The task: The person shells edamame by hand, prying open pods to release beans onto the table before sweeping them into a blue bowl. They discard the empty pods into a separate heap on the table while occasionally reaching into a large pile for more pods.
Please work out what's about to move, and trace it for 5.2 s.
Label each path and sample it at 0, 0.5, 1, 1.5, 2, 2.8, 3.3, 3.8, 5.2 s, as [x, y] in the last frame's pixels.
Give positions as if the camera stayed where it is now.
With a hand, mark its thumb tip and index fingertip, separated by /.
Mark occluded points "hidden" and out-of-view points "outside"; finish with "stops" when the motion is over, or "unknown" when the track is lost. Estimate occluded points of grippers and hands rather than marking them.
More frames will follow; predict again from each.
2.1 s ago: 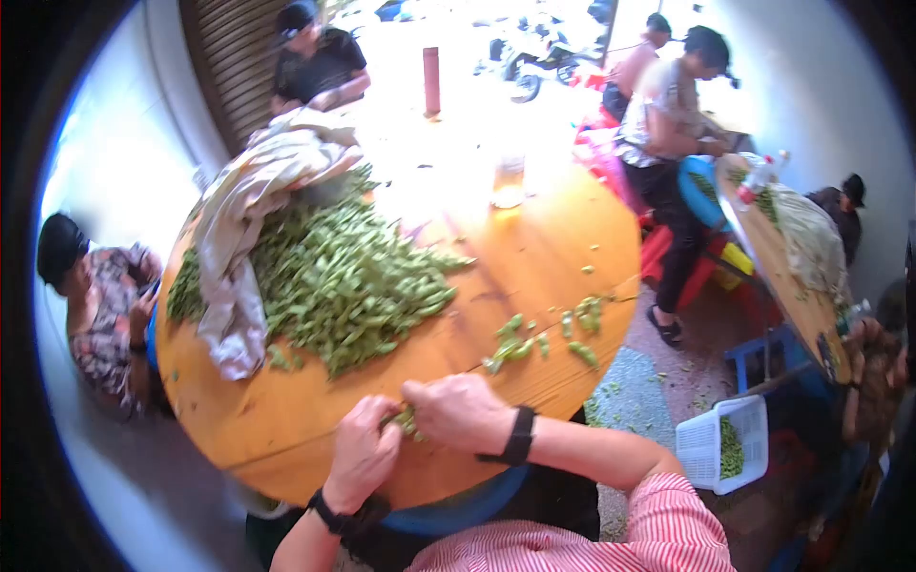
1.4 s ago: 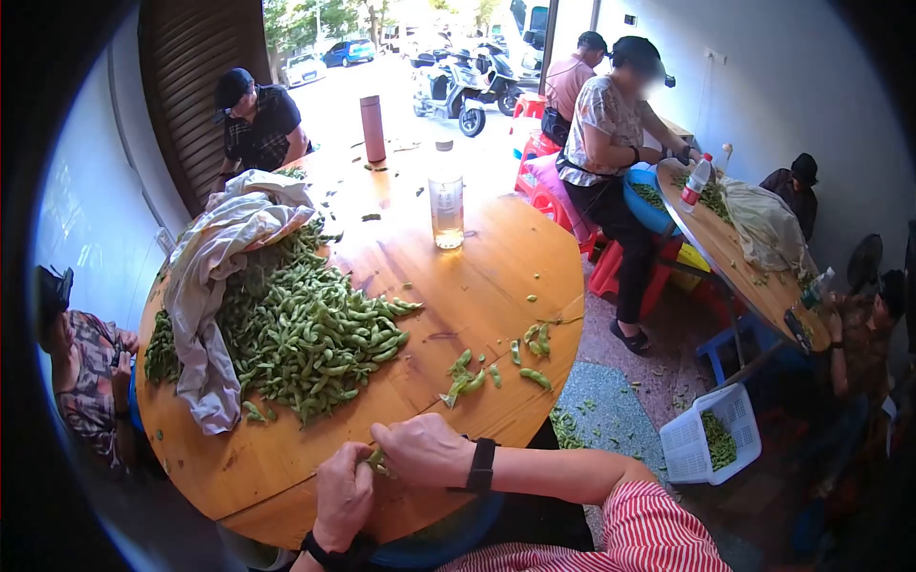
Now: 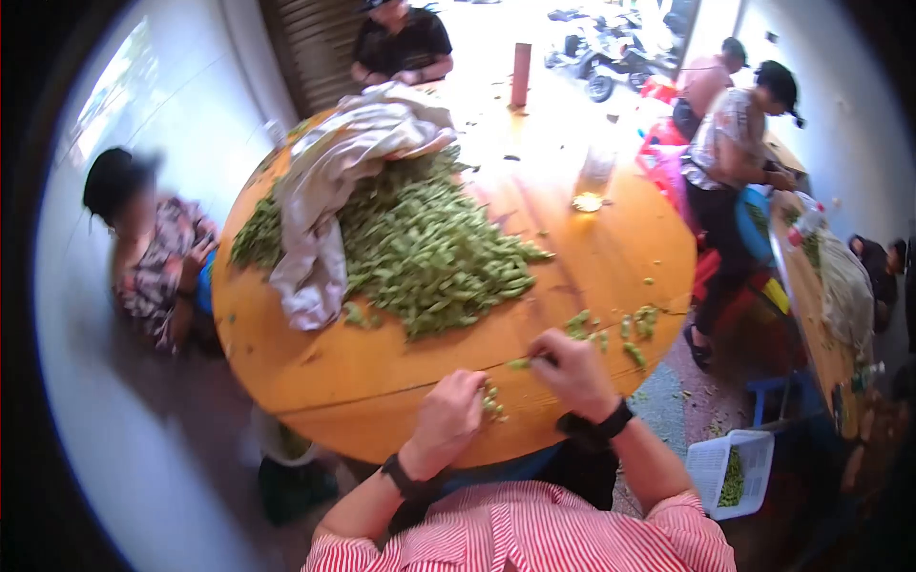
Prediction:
small black knife: [544, 359] [580, 345] [509, 369] [535, 370] [532, 371] [527, 373] [522, 376] [506, 372] hidden
green edamame pod: [520, 365] [557, 346] stops
green edamame pod: hidden hidden hidden [505, 347] [506, 338] [508, 366] [508, 370] [493, 374] [476, 382]
thin green stem: hidden hidden hidden [511, 393] [538, 362] hidden hidden hidden hidden
left hand: [476, 394]/[481, 380] [440, 348]/[439, 338] [472, 373]/[464, 371] [500, 362]/[502, 335] [508, 345]/[492, 339] [499, 375]/[501, 372] [500, 384]/[500, 375] [483, 376]/[484, 377] [467, 380]/[473, 390]
right hand: [534, 360]/[536, 355] [577, 347]/[577, 338] [506, 373]/[494, 349] [524, 375]/[517, 367] [601, 343]/[592, 327] [524, 376]/[514, 372] [517, 377]/[514, 371] [501, 374]/[500, 373] [484, 386]/[485, 391]

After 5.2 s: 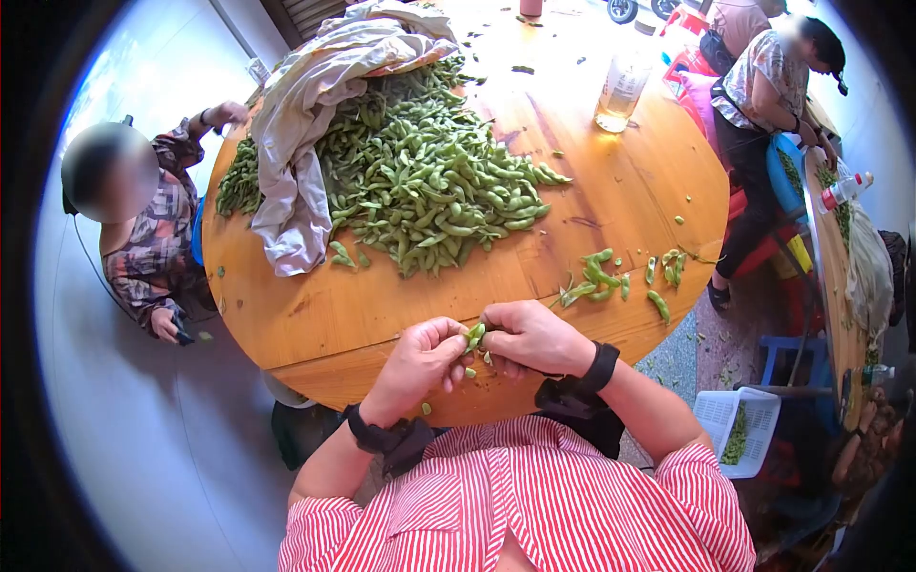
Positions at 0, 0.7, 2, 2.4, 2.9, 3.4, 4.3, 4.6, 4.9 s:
small black knife: hidden hidden [550, 296] [628, 268] hidden hidden [513, 309] [511, 314] [506, 320]
green edamame pod: [475, 336] [462, 333] [529, 298] [607, 265] stops
thin green stem: hidden hidden [532, 321] [603, 295] [612, 296] stops
left hand: [464, 333]/[472, 344] [455, 344]/[451, 337] [464, 344]/[468, 330] [434, 410]/[419, 392] [472, 332]/[474, 308] [429, 248]/[426, 240] [486, 319]/[480, 311] [487, 329]/[483, 317] [484, 332]/[480, 331]
right hand: [484, 340]/[485, 346] [477, 329]/[482, 321] [542, 297]/[549, 298] [628, 270]/[629, 258] [499, 330]/[502, 316] [514, 327]/[500, 317] [503, 313]/[495, 307] [504, 313]/[499, 306] [498, 322]/[495, 311]

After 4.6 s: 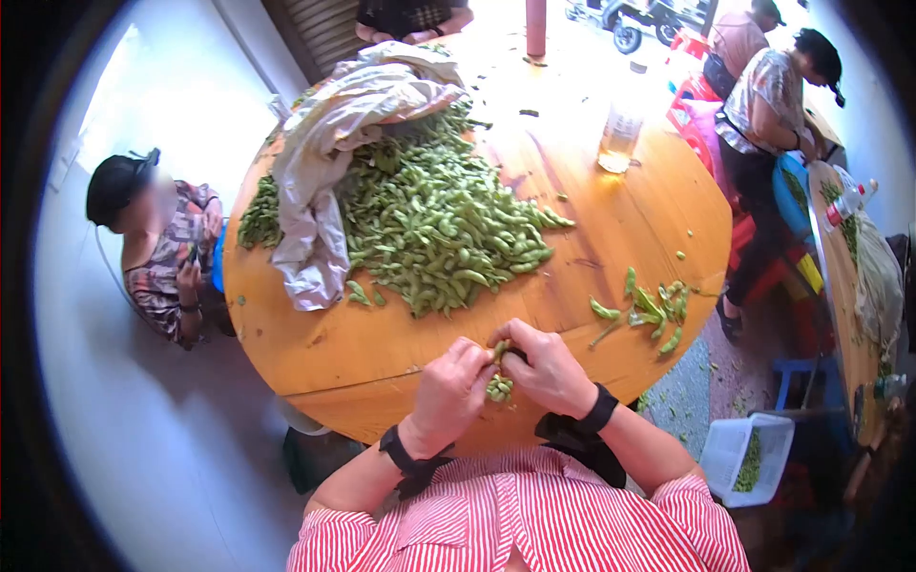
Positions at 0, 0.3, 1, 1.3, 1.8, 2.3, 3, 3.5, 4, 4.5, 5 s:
small black knife: [514, 352] [509, 358] [505, 355] [526, 392] [499, 355] [487, 353] [525, 369] [535, 365] [533, 361] [532, 356] [530, 351]
green edamame pod: [499, 350] [493, 357] [488, 356] [484, 357] [477, 358] [471, 353] [491, 361] [502, 358] [599, 281] stops
left hand: [490, 366]/[487, 355] [488, 368]/[485, 367] [479, 374]/[476, 363] [476, 362]/[479, 374] [469, 359]/[475, 372] [461, 366]/[460, 367] [480, 378]/[482, 370] [472, 368]/[480, 363] [469, 353]/[477, 344] [481, 320]/[485, 299] [468, 299]/[469, 285]
right hand: [506, 352]/[502, 344] [501, 359]/[498, 349] [497, 357]/[494, 358] [492, 364]/[489, 366] [487, 368]/[486, 365] [494, 357]/[494, 343] [492, 368]/[492, 371] [509, 365]/[503, 366] [615, 311]/[612, 292] [521, 375]/[505, 367] [529, 354]/[518, 341]

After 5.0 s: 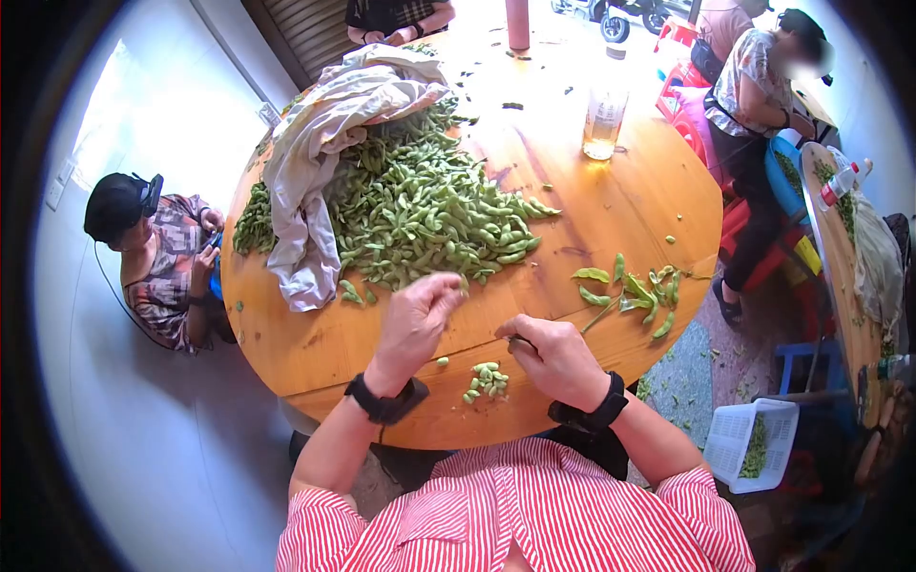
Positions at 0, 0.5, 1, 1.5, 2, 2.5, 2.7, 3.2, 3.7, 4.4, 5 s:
small black knife: [518, 340] [505, 344] [511, 348] [506, 346] [511, 346] [516, 346] [527, 382] [521, 386] [515, 373] stops
green edamame pod: [462, 285] [490, 336] [493, 346] [489, 347] [483, 355] [484, 355] [486, 355] [476, 362] [482, 353] [483, 361] [489, 359]
left hand: [454, 291]/[454, 278] [482, 344]/[483, 342] [486, 357]/[483, 352] [480, 354]/[482, 355] [469, 347]/[482, 358] [482, 360]/[476, 340] [486, 362]/[481, 344] [467, 360]/[463, 351] [476, 365]/[471, 352] [467, 367]/[462, 357] [476, 376]/[471, 364]
right hand: [517, 343]/[506, 331] [508, 346]/[496, 343] [501, 347]/[499, 341] [497, 348]/[495, 343] [495, 355]/[497, 356] [494, 350]/[497, 350] [492, 343]/[490, 357] [485, 348]/[486, 357] [484, 351]/[491, 348] [491, 347]/[495, 335] [488, 359]/[494, 347]

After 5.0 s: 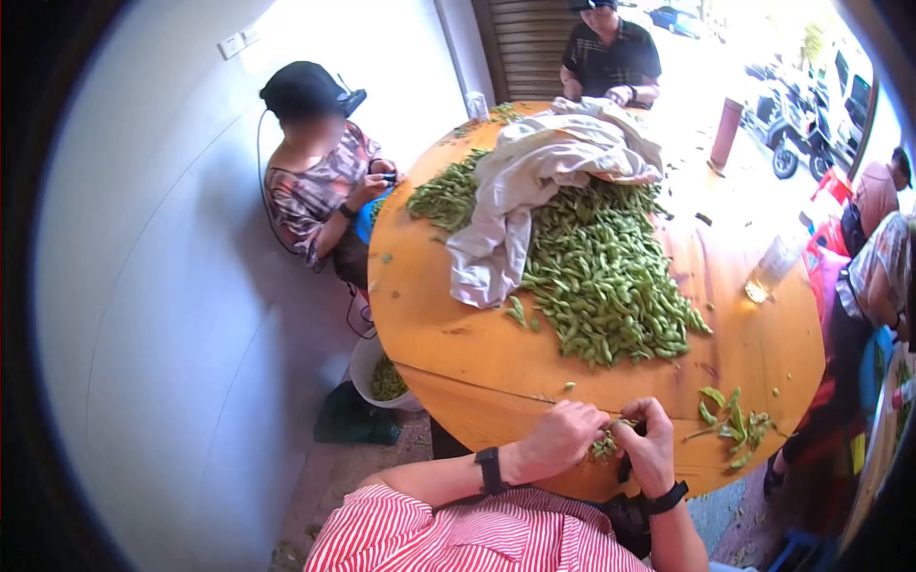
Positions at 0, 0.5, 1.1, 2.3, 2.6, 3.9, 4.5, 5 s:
small black knife: [630, 449] [627, 450] [641, 435] [635, 426] [634, 429] hidden [645, 426] [639, 428]
green edamame pod: [615, 426] [616, 421] [624, 420] [622, 418] [621, 419] [682, 411] stops
left hand: [599, 435]/[601, 423] [610, 424]/[613, 419] [612, 413]/[616, 424] [619, 415]/[620, 435] [616, 412]/[619, 423] [598, 360]/[613, 346] [625, 408]/[625, 402] [620, 426]/[617, 417]
right hand: [616, 426]/[626, 418] [622, 420]/[638, 416] [625, 425]/[631, 418] [627, 426]/[634, 421] [623, 427]/[632, 422] [638, 427]/[632, 413] [639, 424]/[635, 414] [632, 427]/[626, 422]

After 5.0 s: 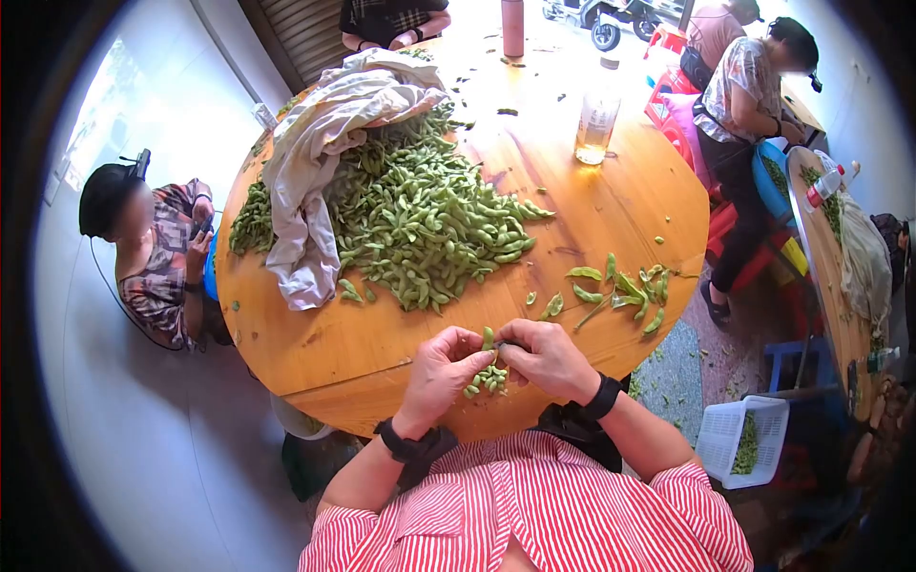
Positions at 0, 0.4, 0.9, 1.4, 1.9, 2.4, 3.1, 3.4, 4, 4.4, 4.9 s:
small black knife: [512, 345] [509, 349] [504, 347] [507, 345] [529, 374] [517, 362] [500, 345] [499, 353] [572, 296] [588, 297] [520, 333]
green edamame pod: [488, 339] [492, 345] [489, 348] [488, 344] [482, 350] [468, 352] [476, 352] [476, 361] [549, 291] [580, 276] [581, 280]
green edamame pod: hidden hidden hidden hidden hidden hidden hidden hidden hidden [426, 304] [454, 311]
left hand: [489, 352]/[483, 344] [487, 358]/[480, 349] [481, 360]/[479, 354] [486, 358]/[479, 345] [465, 344]/[479, 351] [466, 359]/[461, 362] [457, 358]/[461, 349] [466, 363]/[473, 355] [470, 354]/[476, 341] [425, 310]/[427, 294] [453, 317]/[452, 312]
right hand: [502, 348]/[496, 344] [503, 349]/[500, 339] [497, 353]/[496, 346] [499, 348]/[495, 346] [490, 351]/[491, 358] [485, 347]/[487, 340] [486, 352]/[489, 337] [484, 360]/[488, 349] [564, 297]/[573, 293] [593, 300]/[587, 281] [509, 331]/[501, 317]

